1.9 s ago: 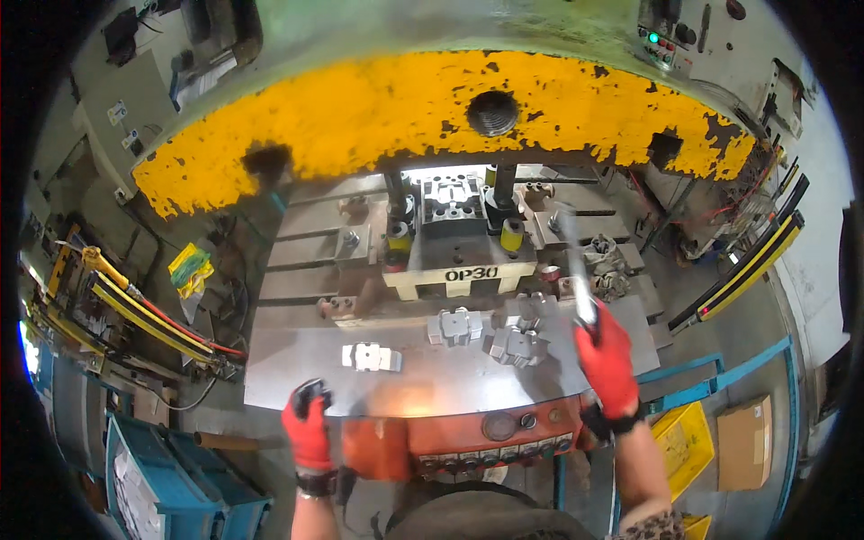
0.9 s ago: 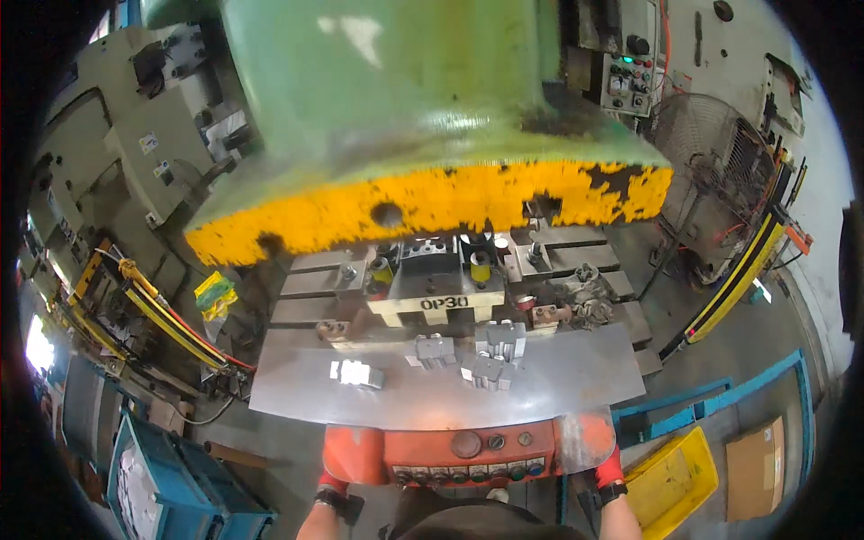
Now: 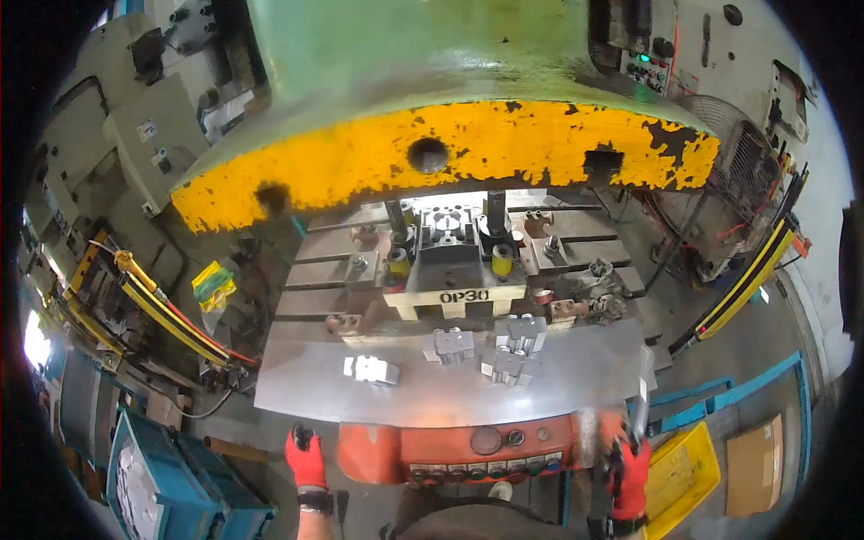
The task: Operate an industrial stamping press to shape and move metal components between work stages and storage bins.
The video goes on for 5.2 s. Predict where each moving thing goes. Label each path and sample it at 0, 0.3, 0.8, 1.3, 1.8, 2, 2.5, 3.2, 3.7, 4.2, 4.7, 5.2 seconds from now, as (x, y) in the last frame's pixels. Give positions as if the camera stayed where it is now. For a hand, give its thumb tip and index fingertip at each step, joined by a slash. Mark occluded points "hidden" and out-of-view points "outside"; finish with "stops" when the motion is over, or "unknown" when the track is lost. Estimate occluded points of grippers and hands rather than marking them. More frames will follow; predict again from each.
long metal tongs: (644, 398) (490, 251) (483, 246) (481, 242) (454, 295) (420, 382) (458, 388) (486, 382) (488, 375) (464, 395) (483, 335) (484, 244)
stamped metal bracket: (447, 220) (447, 220) (447, 220) (445, 221) (398, 266) (366, 354) (370, 367) stops
stamped metal bracket: (452, 343) (452, 343) (452, 343) (452, 343) (452, 343) (452, 343) (452, 343) (452, 343) (452, 343) (406, 362) (429, 297) (449, 222)
left hand: (314, 436)/(299, 423) (339, 408)/(323, 387) (341, 395)/(328, 371) (363, 387)/(349, 362) (349, 375)/(341, 351) (351, 366)/(353, 345) (355, 367)/(353, 351) (362, 369)/(343, 345) (364, 397)/(349, 380) (374, 364)/(384, 362) (359, 353)/(377, 360) (328, 391)/(338, 388)
right hand: (622, 440)/(626, 428) (492, 283)/(497, 288) (485, 276)/(491, 278) (484, 272)/(494, 270) (475, 352)/(483, 331) (452, 435)/(455, 403) (498, 442)/(481, 433) (527, 438)/(504, 436) (497, 416)/(507, 393) (492, 453)/(491, 424) (499, 395)/(502, 381) (490, 278)/(497, 280)

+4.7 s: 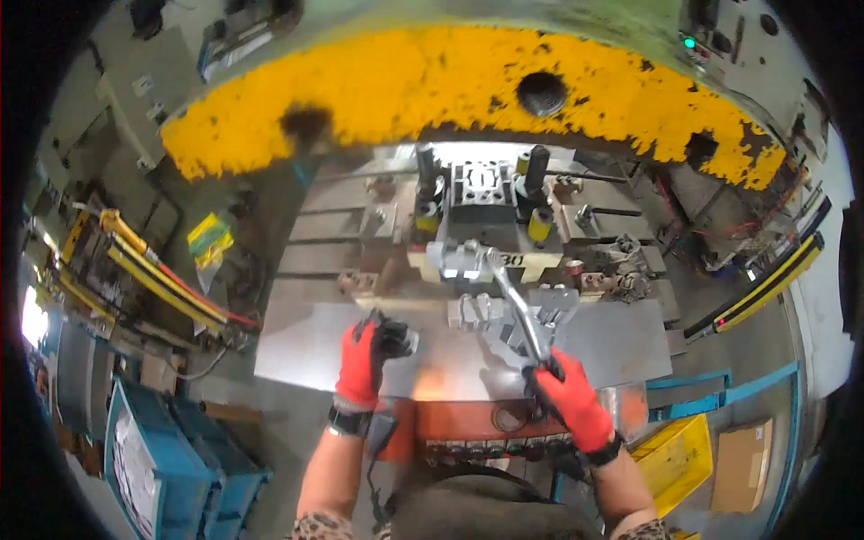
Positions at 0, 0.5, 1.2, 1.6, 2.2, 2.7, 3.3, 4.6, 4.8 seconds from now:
long metal tongs: (518, 305) (523, 206) (523, 203) (519, 199) (613, 286) hidden hidden (539, 209) (521, 200)
stamped metal bracket: (459, 259) (481, 178) stops
left hand: (380, 320)/(398, 327) (341, 362)/(352, 357) (354, 364)/(361, 358) (363, 371)/(366, 364) (310, 405)/(310, 398) (398, 417)/(386, 393) (392, 409)/(380, 388) (337, 389)/(318, 368) (340, 387)/(324, 364)
right hand: (534, 372)/(535, 356) (528, 244)/(533, 246) (524, 238)/(533, 245) (518, 237)/(529, 245) (610, 347)/(622, 322) (619, 422)/(619, 414) (612, 404)/(608, 399) (545, 251)/(546, 262) (530, 230)/(532, 242)

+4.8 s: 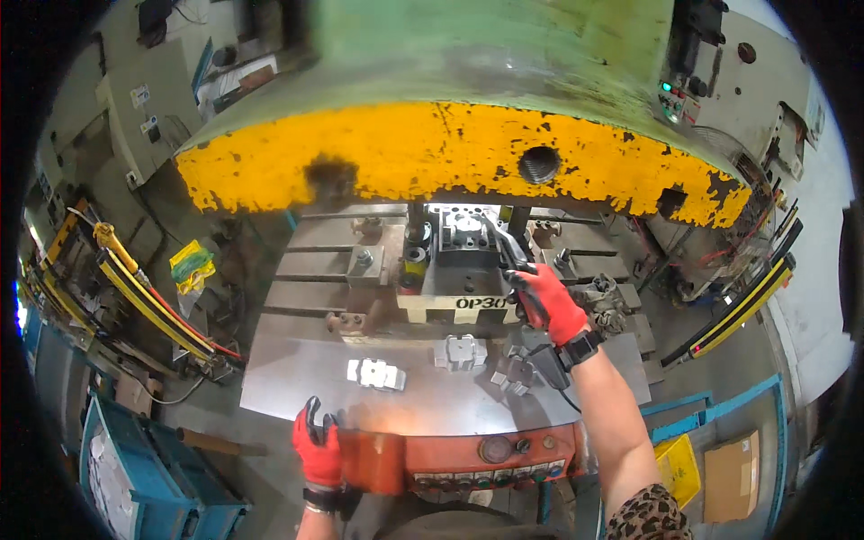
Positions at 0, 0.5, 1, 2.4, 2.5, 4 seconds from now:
long metal tongs: (505, 246) (444, 359) (427, 408) (511, 273) (509, 268) (598, 368)
stamped metal bracket: (466, 223) (385, 326) (370, 370) stops
stamped metal bracket: (460, 350) (460, 350) (460, 350) (469, 231) (469, 227) (468, 223)
left hand: (329, 422)/(313, 399) (348, 383)/(343, 365) (353, 369)/(341, 362) (363, 372)/(344, 353) (362, 373)/(344, 354) (356, 366)/(349, 345)
right hand: (513, 274)/(515, 285) (465, 422)/(465, 398) (456, 459)/(449, 441) (511, 319)/(513, 316) (509, 310)/(511, 308) (589, 415)/(598, 397)

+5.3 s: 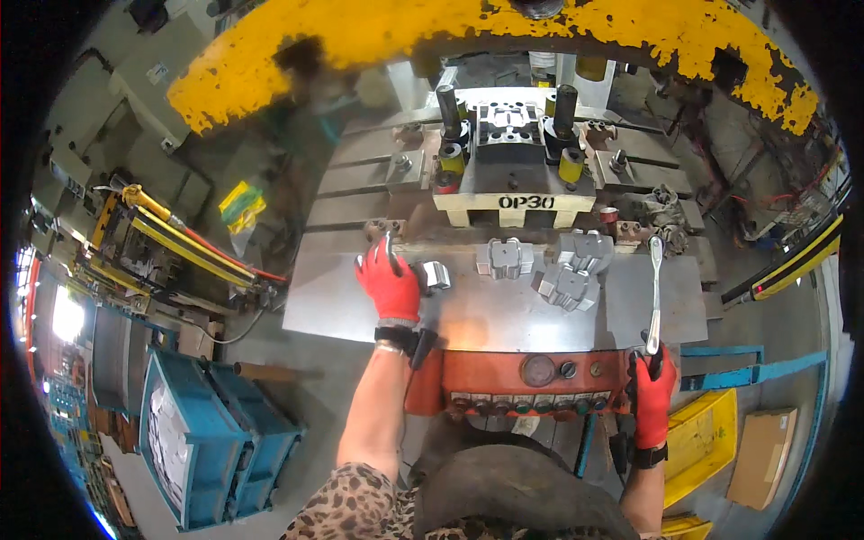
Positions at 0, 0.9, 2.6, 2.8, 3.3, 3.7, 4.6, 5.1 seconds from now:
long metal tongs: (655, 300) (682, 333) hidden hidden (708, 367) (551, 143) (541, 161) (486, 304)
stamped metal bracket: (509, 116) (509, 116) (509, 116) (509, 116) (509, 116) (509, 116) (489, 116) (413, 274)
left hand: (403, 259)/(388, 235) (407, 279)/(395, 247) (418, 362)/(408, 345) (415, 364)/(406, 344) (344, 374)/(326, 362) (385, 320)/(366, 291) (397, 288)/(381, 257) (400, 274)/(399, 258)
right hand: (637, 362)/(649, 340) (653, 380)/(669, 367) (638, 372)/(638, 367) (639, 372)/(640, 363) (676, 396)/(688, 387) (561, 182)/(562, 187) (553, 220)/(557, 196) (521, 374)/(500, 363)

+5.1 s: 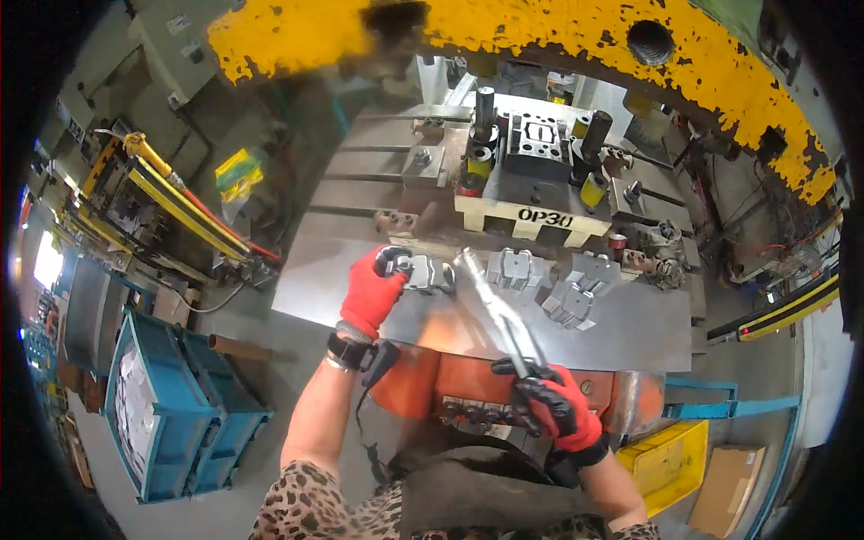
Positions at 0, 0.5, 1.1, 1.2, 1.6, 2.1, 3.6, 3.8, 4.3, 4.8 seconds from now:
long metal tongs: (499, 313) (559, 319) (560, 322) (564, 324) (562, 326) (566, 318) (577, 170) (577, 167) (583, 163) (581, 158)
stamped metal bracket: (516, 267) (516, 267) (516, 267) (516, 267) (516, 267) (516, 267) (542, 134) stops
left hand: (409, 270)/(409, 253) (415, 272)/(404, 248) (404, 256)/(408, 255) (407, 263)/(412, 254) (395, 261)/(405, 252) (417, 273)/(401, 242) (371, 294)/(383, 287) (353, 303)/(364, 297) (361, 306)/(370, 298) (367, 299)/(378, 292)
right hand: (527, 386)/(506, 373) (564, 386)/(555, 373) (558, 387)/(556, 366) (560, 387)/(557, 366) (559, 387)/(555, 368) (560, 376)/(564, 356) (573, 205)/(570, 212) (576, 197)/(572, 207) (588, 192)/(585, 205) (585, 193)/(590, 206)

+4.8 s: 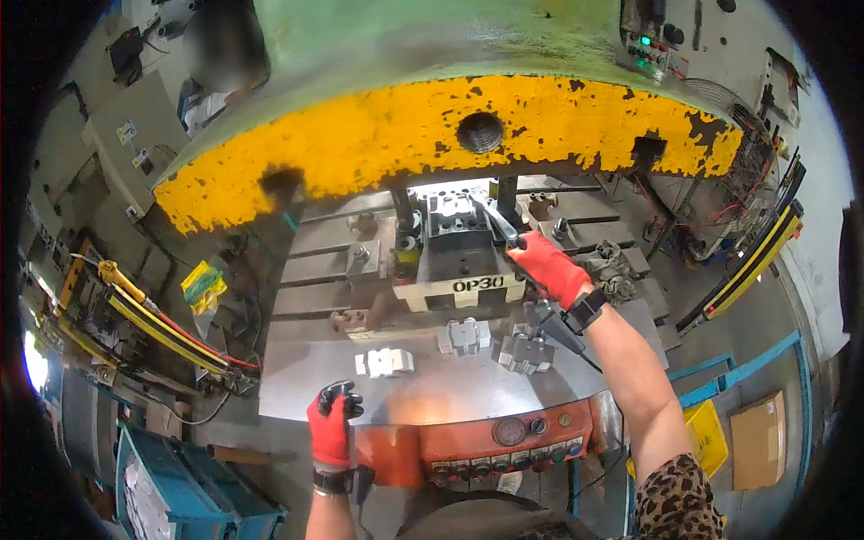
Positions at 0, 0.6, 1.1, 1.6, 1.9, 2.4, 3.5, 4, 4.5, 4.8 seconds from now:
long metal tongs: (495, 220) (622, 296) hidden hidden hidden (659, 395) (487, 227) (444, 360) (438, 388) (483, 373)
stamped metal bracket: (452, 205) (454, 205) (454, 205) (454, 205) (454, 205) (454, 205) (452, 195) (388, 334) (380, 359) (385, 359)
left hand: (339, 393)/(347, 385) (309, 432)/(304, 421) (407, 435)/(391, 410) (405, 439)/(391, 418) (400, 441)/(390, 427) (327, 452)/(319, 445) (344, 398)/(329, 373) (368, 375)/(349, 347) (370, 364)/(357, 348) (376, 371)/(348, 341)
right hand: (507, 251)/(516, 260) (612, 359)/(623, 336) (610, 420)/(614, 409) (609, 411)/(606, 408) (609, 411)/(608, 405) (633, 433)/(642, 420) (487, 265)/(491, 256) (473, 418)/(466, 397) (466, 440)/(462, 420) (501, 431)/(502, 411)

